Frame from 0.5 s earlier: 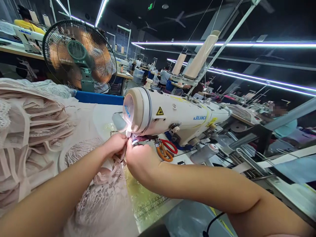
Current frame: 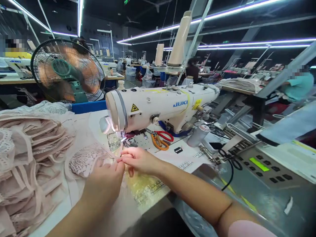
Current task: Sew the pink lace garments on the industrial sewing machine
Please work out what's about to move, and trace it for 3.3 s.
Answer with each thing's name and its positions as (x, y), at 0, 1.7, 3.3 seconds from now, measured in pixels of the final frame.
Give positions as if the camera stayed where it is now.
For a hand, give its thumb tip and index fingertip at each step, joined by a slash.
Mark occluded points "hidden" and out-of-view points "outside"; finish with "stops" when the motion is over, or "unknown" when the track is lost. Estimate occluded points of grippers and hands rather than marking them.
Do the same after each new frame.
scissors with red and orange handles: (160, 138) (160, 138) (168, 140)
left hand: (110, 173)/(116, 176) (126, 169)/(133, 166) (126, 157)/(122, 160)
right hand: (123, 160)/(121, 161) (149, 159)/(147, 160) (167, 142)/(168, 141)

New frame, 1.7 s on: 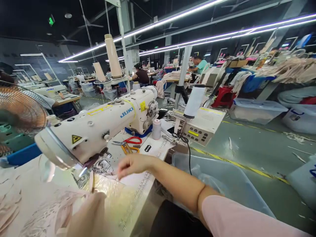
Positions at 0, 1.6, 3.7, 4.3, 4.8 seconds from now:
scissors with red and orange handles: (129, 144) (135, 148) hidden (138, 140) outside
left hand: (99, 204)/(107, 195) (93, 192)/(92, 196) (88, 197)/(91, 201) (91, 194)/(91, 197) (89, 196)/(89, 200)
right hand: (119, 179)/(119, 180) (135, 150)/(136, 148) unknown

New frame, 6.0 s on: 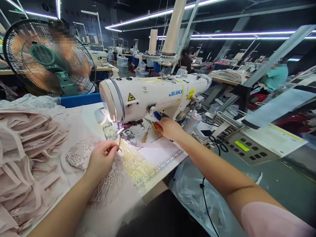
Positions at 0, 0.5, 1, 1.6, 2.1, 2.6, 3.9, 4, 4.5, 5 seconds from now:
pink lace garment: (101, 179) (101, 179) (101, 179) (101, 179) (105, 176) (105, 175) (103, 171) (103, 172) (103, 176) (103, 176)
left hand: (116, 147)/(116, 150) (115, 145)/(115, 147) (116, 145)/(118, 147) (107, 135)/(110, 133) (118, 136)/(119, 137) (118, 138)/(118, 139) (117, 133)/(116, 134) (119, 134)/(119, 135) (118, 137)/(120, 139) (117, 139)/(121, 141)
right hand: (157, 131)/(158, 130) (118, 144)/(115, 142) (116, 142)/(116, 144) (126, 135)/(126, 138) (125, 136)/(126, 139) (125, 137)/(125, 138) (126, 136)/(127, 140) (126, 136)/(126, 139) (125, 137)/(125, 138) (125, 137)/(126, 140)

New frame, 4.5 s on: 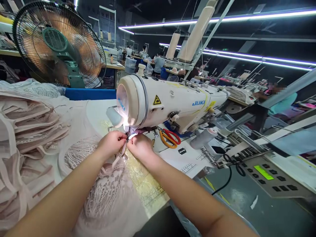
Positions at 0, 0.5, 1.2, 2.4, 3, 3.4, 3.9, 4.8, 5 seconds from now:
pink lace garment: (104, 184) (105, 185) (105, 181) (105, 177) (104, 177) stops

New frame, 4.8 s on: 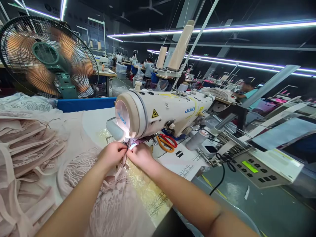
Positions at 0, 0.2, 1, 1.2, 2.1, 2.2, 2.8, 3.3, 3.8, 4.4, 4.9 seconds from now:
left hand: (125, 150)/(127, 153) (125, 150)/(125, 156) stops

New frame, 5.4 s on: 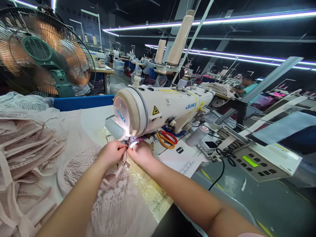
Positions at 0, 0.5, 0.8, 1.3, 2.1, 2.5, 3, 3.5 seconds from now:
pink lace garment: (106, 191) (110, 197) (110, 194) (110, 193) (108, 190) (110, 186) (110, 189) (115, 192)
left hand: (125, 148)/(127, 153) (124, 150)/(128, 151) (123, 148)/(127, 147) (124, 147)/(126, 149) (124, 143)/(122, 147) (123, 143)/(122, 147) (127, 142)/(123, 147) (128, 143)/(122, 143)
right hand: (132, 147)/(131, 150) (132, 146)/(134, 150) (132, 146)/(133, 149) (131, 146)/(131, 147) (132, 147)/(131, 149) (132, 145)/(131, 148) (130, 142)/(131, 145) (136, 141)/(134, 145)

